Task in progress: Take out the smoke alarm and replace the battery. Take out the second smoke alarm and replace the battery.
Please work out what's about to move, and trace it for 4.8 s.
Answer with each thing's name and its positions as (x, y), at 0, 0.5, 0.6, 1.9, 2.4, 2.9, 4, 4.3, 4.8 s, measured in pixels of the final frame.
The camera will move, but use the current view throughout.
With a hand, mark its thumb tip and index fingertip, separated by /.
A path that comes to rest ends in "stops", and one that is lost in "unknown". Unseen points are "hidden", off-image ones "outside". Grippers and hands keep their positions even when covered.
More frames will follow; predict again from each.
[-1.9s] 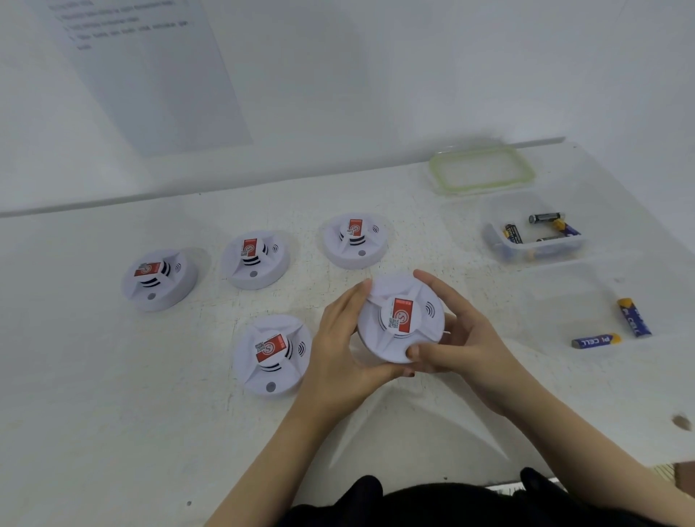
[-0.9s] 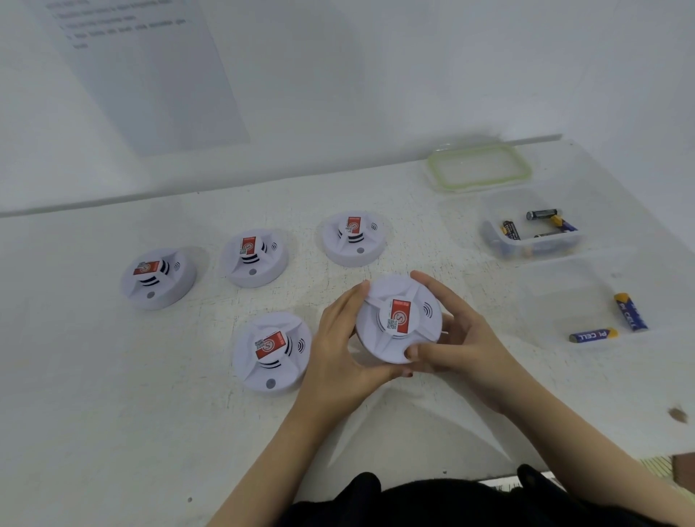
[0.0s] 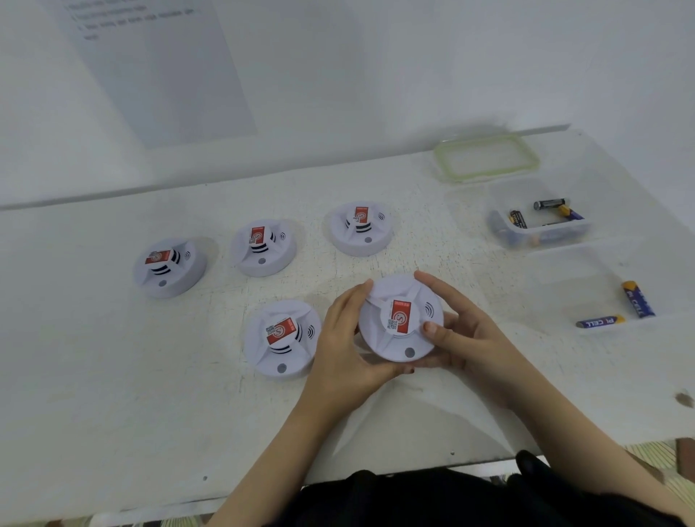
round white smoke alarm: (401, 317) (401, 321) (401, 322) (401, 326) (402, 326) (402, 326) (390, 323) stops
left hand: (413, 352)/(370, 281) (413, 358)/(371, 285) (414, 359)/(370, 285) (415, 363)/(375, 287) (412, 368)/(371, 289) (418, 367)/(373, 288) (388, 358)/(361, 294) (296, 375)/(244, 312) (306, 376)/(268, 332)
right hand: (422, 329)/(413, 278) (422, 330)/(414, 280) (422, 331)/(414, 281) (424, 335)/(418, 283) (424, 335)/(417, 284) (425, 336)/(417, 285) (406, 314)/(405, 278) (330, 347)/(318, 300) (293, 368)/(299, 307)

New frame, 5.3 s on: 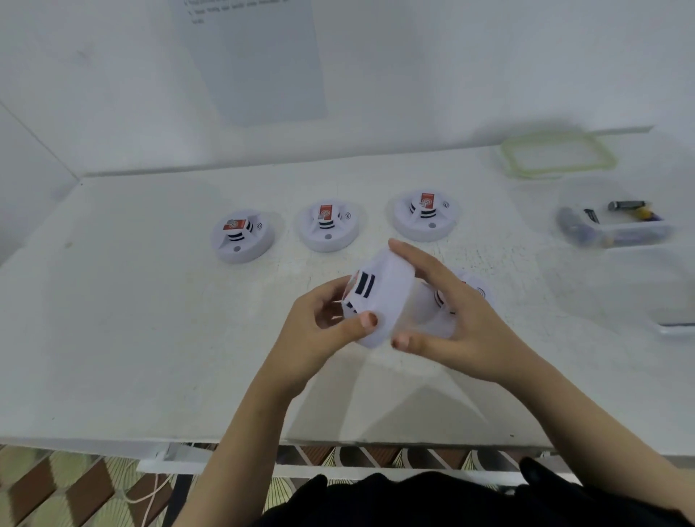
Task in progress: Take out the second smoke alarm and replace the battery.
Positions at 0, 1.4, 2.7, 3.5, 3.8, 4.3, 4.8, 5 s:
round white smoke alarm: (378, 297) (447, 313) (354, 349) (337, 338) (310, 313) (383, 295) (513, 283) (551, 284)
white mounting plate: hidden (448, 309) (359, 347) (357, 327) (376, 355) (380, 360) stops
red AA battery: hidden hidden hidden hidden (331, 307) (407, 289) (537, 281) (580, 279)
red AA battery: hidden hidden hidden hidden (321, 309) (397, 291) (530, 280) (566, 281)
left hand: (378, 320)/(375, 289) (461, 369)/(442, 266) (368, 395)/(368, 300) (355, 381)/(340, 292) (340, 352)/(307, 280) (409, 347)/(364, 254) (541, 330)/(495, 229) (580, 332)/(522, 231)
right hand: (386, 333)/(389, 243) (455, 340)/(433, 269) (368, 374)/(343, 312) (363, 359)/(345, 295) (388, 379)/(371, 329) (419, 311)/(403, 246) (565, 276)/(544, 249) (592, 283)/(586, 251)

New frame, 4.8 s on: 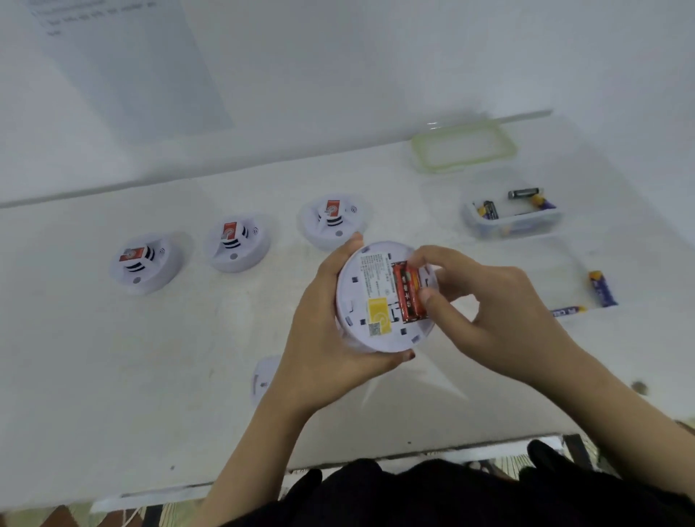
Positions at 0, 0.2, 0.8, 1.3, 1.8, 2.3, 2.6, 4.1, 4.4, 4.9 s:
round white smoke alarm: (387, 297) (428, 292) (492, 272) (511, 252) (502, 242) (532, 247) (538, 247) (478, 182) (476, 170) (471, 169)
red AA battery: (415, 290) (446, 286) (505, 269) (519, 251) (529, 277) stops
red AA battery: (402, 292) (440, 288) (506, 268) (526, 248) (517, 237) (547, 245) (558, 244) (546, 287) stops
black AA battery: (525, 192) (525, 192) (525, 192) (525, 192) (525, 192) (525, 192) (525, 192) (523, 190) (510, 203) (509, 177)
left hand: (410, 344)/(364, 244) (448, 341)/(396, 242) (501, 329)/(474, 229) (537, 299)/(489, 205) (533, 282)/(473, 199) (561, 293)/(508, 203) (571, 289)/(517, 204) (508, 216)/(456, 155) (500, 205)/(456, 149) (494, 202)/(453, 146)
right hand: (421, 291)/(405, 263) (451, 292)/(447, 260) (521, 267)/(536, 243) (555, 233)/(545, 208) (568, 249)/(557, 222) (566, 259)/(536, 203) (581, 262)/(544, 210) (536, 181)/(517, 176) (526, 184)/(520, 185) (524, 166)/(516, 166)

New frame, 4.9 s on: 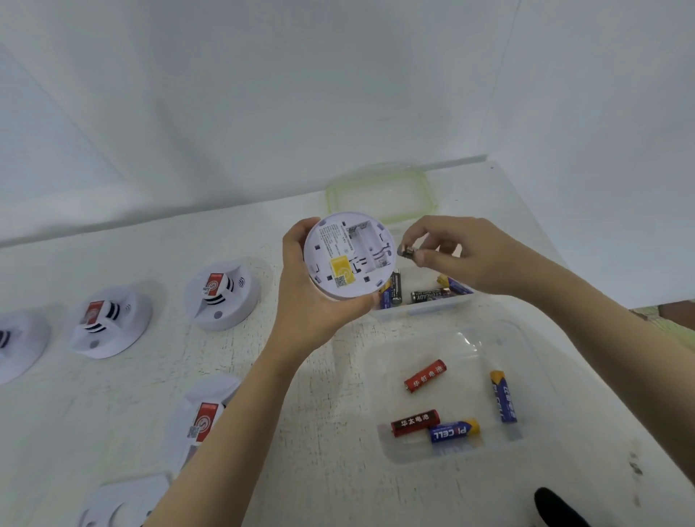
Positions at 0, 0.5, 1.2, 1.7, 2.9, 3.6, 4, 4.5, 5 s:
round white smoke alarm: (350, 255) (373, 259) (369, 262) (362, 263) (334, 260) (319, 295) (286, 331) (166, 385) (28, 450)
black AA battery: (409, 253) (404, 226) (395, 253) (391, 256) (356, 247) (339, 277) (312, 316) (183, 374) (34, 436)
black AA battery: (429, 294) (429, 294) (429, 294) (429, 294) (399, 256) (339, 306) (292, 336) (150, 392) (1, 456)
left hand: (376, 294)/(328, 227) (394, 299)/(349, 217) (395, 301)/(352, 223) (386, 304)/(342, 226) (369, 300)/(309, 228) (358, 333)/(292, 249) (326, 384)/(256, 279) (222, 446)/(128, 334) (86, 496)/outside
right hand: (412, 251)/(401, 252) (399, 220)/(390, 191) (395, 228)/(385, 231) (394, 238)/(377, 217) (402, 255)/(394, 258) (350, 322)/(349, 308) (313, 353)/(292, 304) (195, 413)/(155, 357) (64, 460)/(12, 412)

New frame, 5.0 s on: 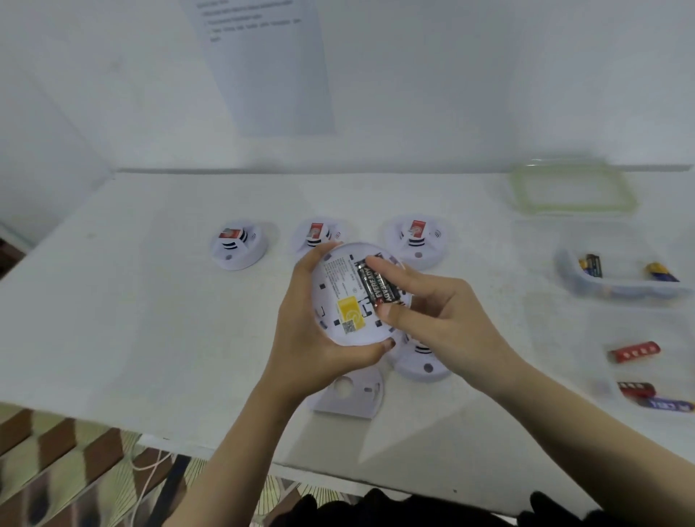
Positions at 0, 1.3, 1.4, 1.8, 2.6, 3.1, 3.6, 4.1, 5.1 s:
round white smoke alarm: (362, 293) (265, 345) (262, 347) (270, 348) (267, 348) (261, 348) (268, 345) (270, 346) (280, 327)
white mounting plate: (345, 390) (282, 344) (277, 344) (278, 342) (277, 342) (275, 341) (273, 342) (274, 343) hidden
left hand: (391, 339)/(343, 246) (280, 386)/(260, 309) (280, 386)/(258, 311) (281, 389)/(261, 309) (280, 387)/(261, 310) (279, 388)/(253, 316) (280, 385)/(259, 314) (282, 384)/(260, 314) (305, 370)/(256, 282)
right hand: (378, 309)/(366, 261) (272, 375)/(272, 322) (267, 372)/(268, 321) (274, 368)/(265, 320) (273, 366)/(265, 317) (259, 370)/(275, 315) (252, 369)/(278, 316) (253, 370)/(279, 315) (274, 324)/(273, 267)

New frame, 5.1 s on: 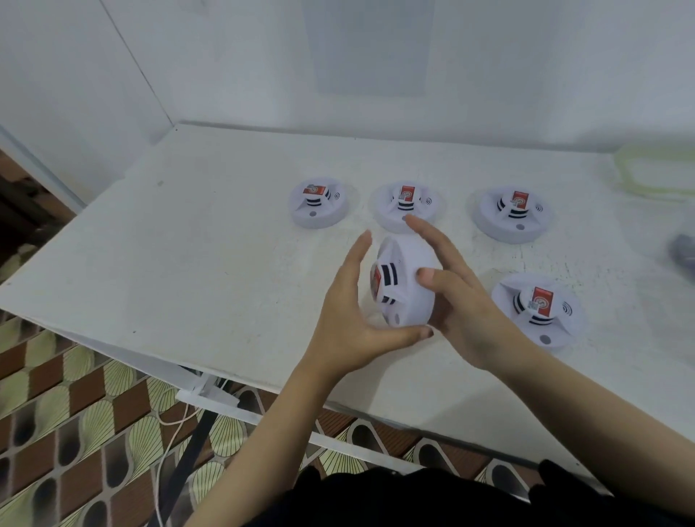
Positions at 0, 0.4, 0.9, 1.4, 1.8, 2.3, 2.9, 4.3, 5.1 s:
round white smoke alarm: (404, 280) (395, 287) stops
left hand: (425, 327)/(370, 235) (421, 324)/(370, 245) (413, 321)/(369, 257) (413, 321)/(365, 257) (412, 322)/(364, 258) (413, 322)/(365, 258) (408, 324)/(365, 257) (401, 323)/(369, 254) (399, 325)/(365, 254)
right hand: (411, 274)/(405, 216) (423, 282)/(402, 243) (398, 323)/(406, 253) (398, 324)/(406, 253) (399, 325)/(406, 254) (399, 325)/(408, 254) (413, 307)/(409, 255) stops

